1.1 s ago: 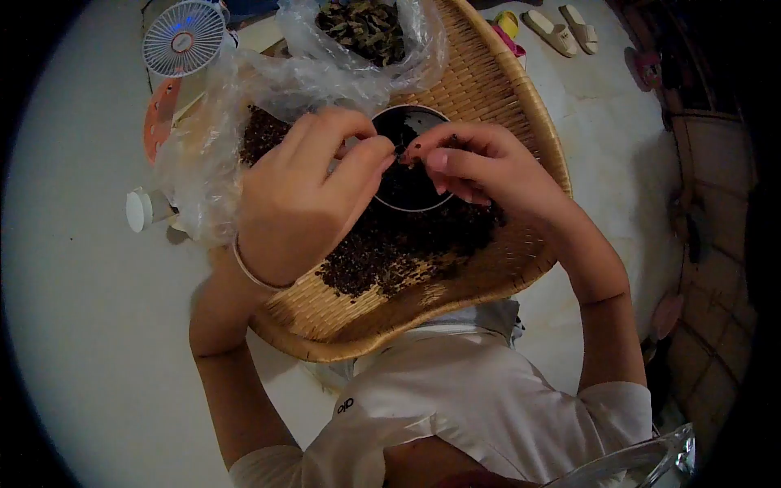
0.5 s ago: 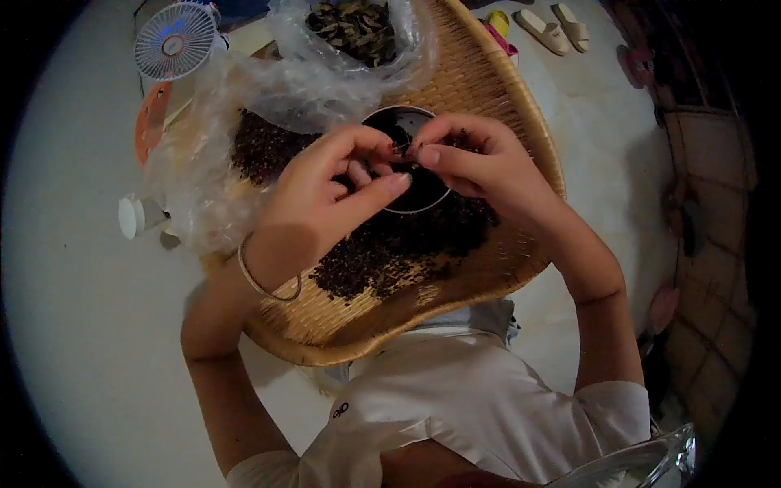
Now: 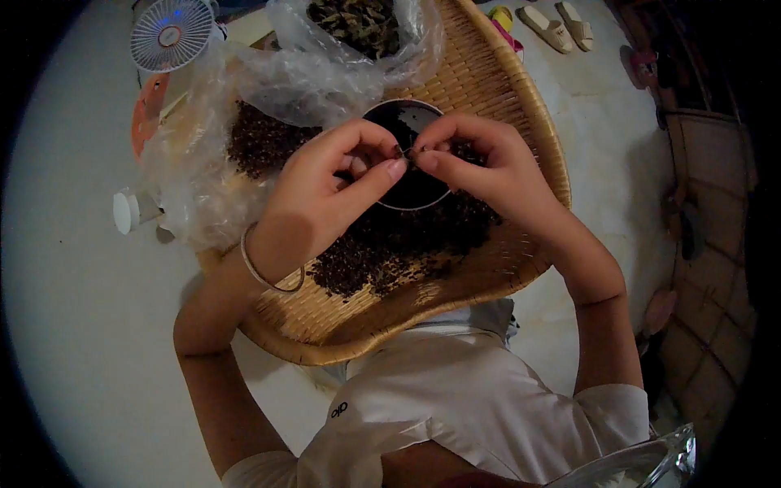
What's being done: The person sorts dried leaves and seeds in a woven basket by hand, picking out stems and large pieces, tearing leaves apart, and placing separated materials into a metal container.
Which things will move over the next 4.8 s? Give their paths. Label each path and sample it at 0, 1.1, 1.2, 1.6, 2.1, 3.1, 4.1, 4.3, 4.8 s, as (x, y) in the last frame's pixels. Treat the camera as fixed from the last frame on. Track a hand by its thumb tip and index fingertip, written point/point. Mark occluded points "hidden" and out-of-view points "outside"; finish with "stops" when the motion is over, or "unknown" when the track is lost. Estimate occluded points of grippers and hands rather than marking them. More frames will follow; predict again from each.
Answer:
small brown dried leaf piece: (408, 155) (408, 164) (409, 164) (409, 167) (407, 174) (407, 173) (403, 173) (404, 171) (387, 174)
left hand: (401, 171)/(393, 162) (398, 178)/(390, 156) (398, 182)/(391, 159) (384, 173)/(388, 162) (389, 172)/(392, 165) (391, 177)/(395, 166) (380, 161)/(387, 167) (375, 152)/(381, 163) (379, 168)/(382, 166)
right hand: (424, 163)/(420, 157) (420, 167)/(416, 165) (421, 169)/(417, 166) (425, 165)/(416, 170) (423, 172)/(414, 177) (425, 173)/(414, 175) (422, 174)/(410, 174) (420, 176)/(410, 174) (421, 182)/(402, 182)

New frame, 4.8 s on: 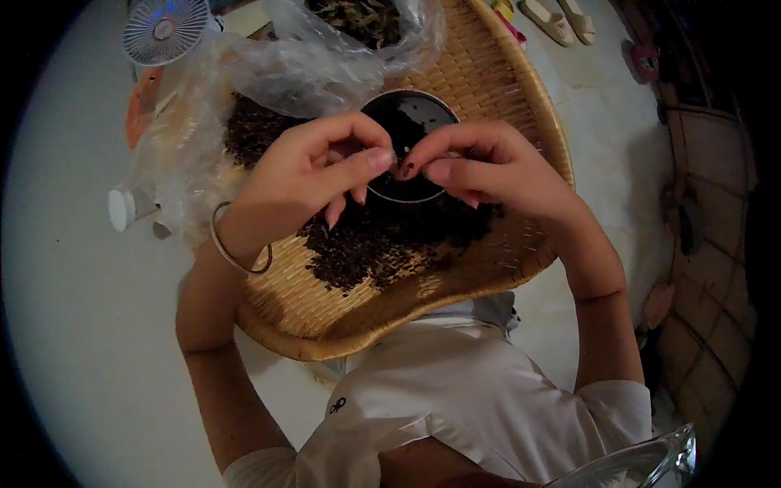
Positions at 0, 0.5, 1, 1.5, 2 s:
left hand: (387, 162)/(390, 159) (240, 132)/(236, 115) (439, 191)/(442, 157) (446, 171)/(440, 157) (409, 154)/(405, 146)
right hand: (431, 176)/(411, 176) (491, 83)/(423, 105) (509, 94)/(420, 127) (496, 96)/(428, 119) (464, 125)/(416, 137)

